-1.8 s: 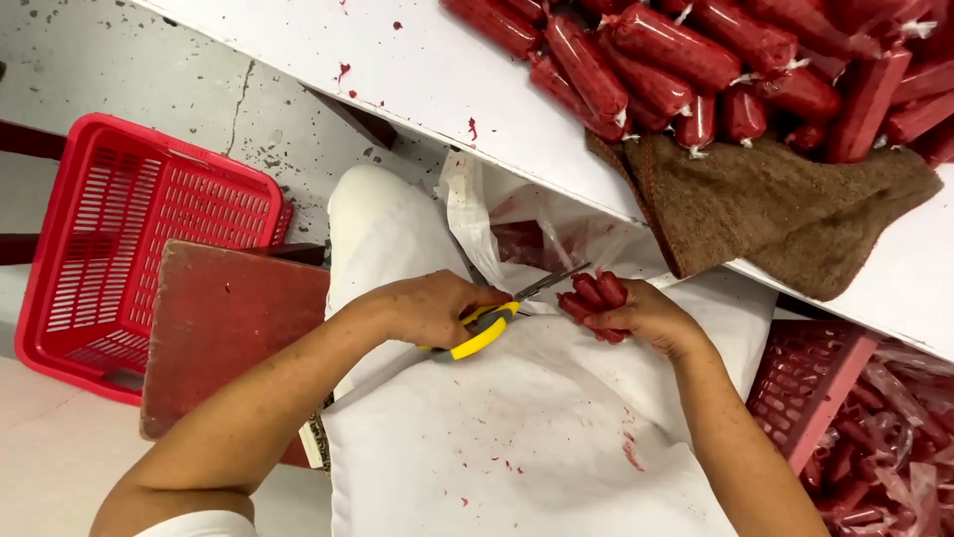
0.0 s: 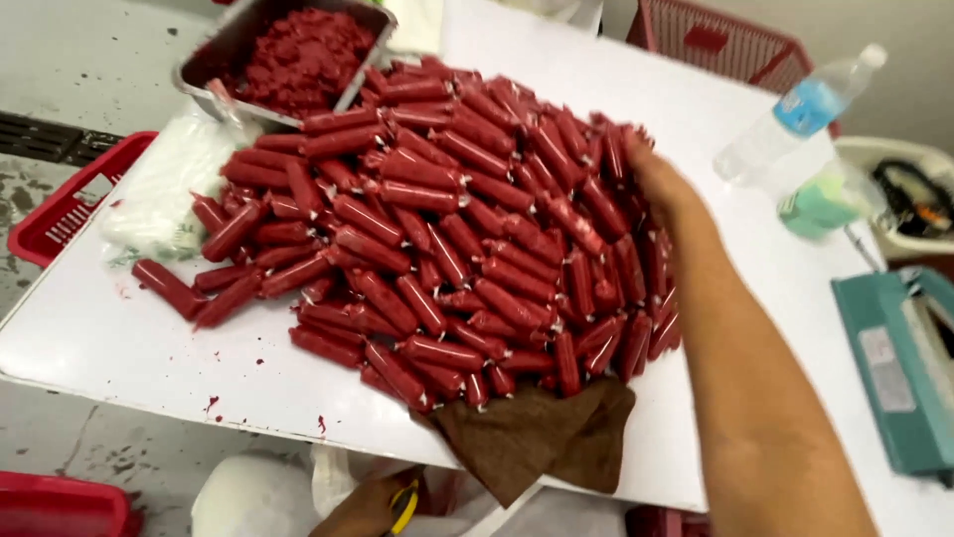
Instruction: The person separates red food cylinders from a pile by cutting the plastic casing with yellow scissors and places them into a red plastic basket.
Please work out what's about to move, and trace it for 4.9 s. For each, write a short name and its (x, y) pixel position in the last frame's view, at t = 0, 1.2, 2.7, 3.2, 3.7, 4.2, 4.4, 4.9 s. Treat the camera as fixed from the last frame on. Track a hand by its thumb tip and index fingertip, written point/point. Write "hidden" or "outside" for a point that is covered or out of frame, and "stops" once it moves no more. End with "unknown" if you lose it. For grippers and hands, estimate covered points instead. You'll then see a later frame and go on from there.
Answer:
yellow-handled scissors: hidden (425, 515) (431, 515) (430, 509) outside outside outside outside
bunch of red sausages: hidden outside outside outside outside (450, 532) outside outside
right hand: (637, 128)/(605, 153) outside outside outside outside outside/(446, 529) outside/(438, 535) outside

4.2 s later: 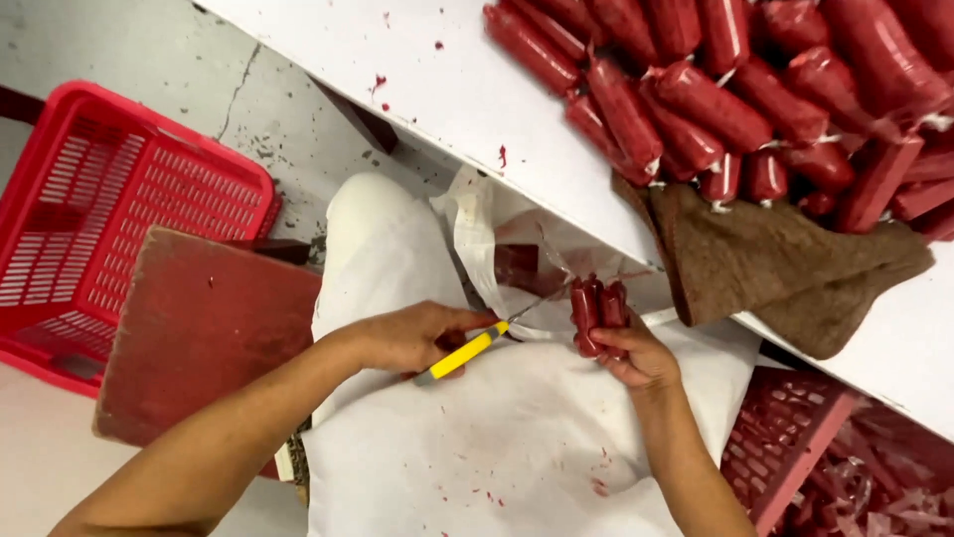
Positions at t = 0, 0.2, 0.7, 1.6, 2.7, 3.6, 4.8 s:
yellow-handled scissors: (489, 336) (496, 333) (491, 328) (491, 335) (541, 273) (506, 269) (546, 287)
bunch of red sausages: (599, 312) (596, 319) (601, 340) (590, 323) outside outside hidden
left hand: (464, 374)/(497, 329) (469, 370)/(503, 325) (461, 358)/(497, 322) (469, 365)/(503, 328) (523, 280)/(547, 263) (502, 276)/(524, 249) (556, 299)/(545, 275)
right hand: (588, 336)/(593, 307) (585, 347)/(597, 310) (611, 377)/(588, 330) (585, 356)/(580, 314) outside outside (863, 507)/(884, 506)

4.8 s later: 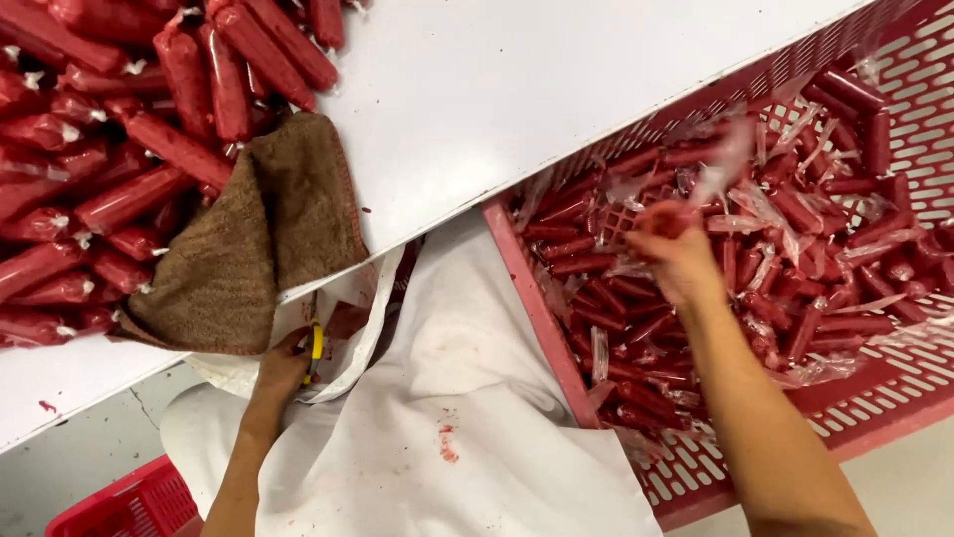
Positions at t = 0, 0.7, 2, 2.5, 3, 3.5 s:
yellow-handled scissors: (315, 343) (315, 341) (318, 342) (318, 340) (317, 341) (273, 421)
bunch of red sausages: (666, 221) (641, 214) (579, 255) (587, 242) (567, 217) (429, 364)
left hand: (322, 345)/(315, 331) (326, 347)/(315, 332) (331, 348)/(316, 333) (329, 346)/(315, 330) (327, 347)/(314, 331) (268, 458)/(279, 397)
right hand: (625, 241)/(641, 221) (603, 241)/(622, 215) (598, 275)/(593, 259) (588, 228)/(595, 224) (568, 196)/(569, 206) (427, 395)/(416, 328)

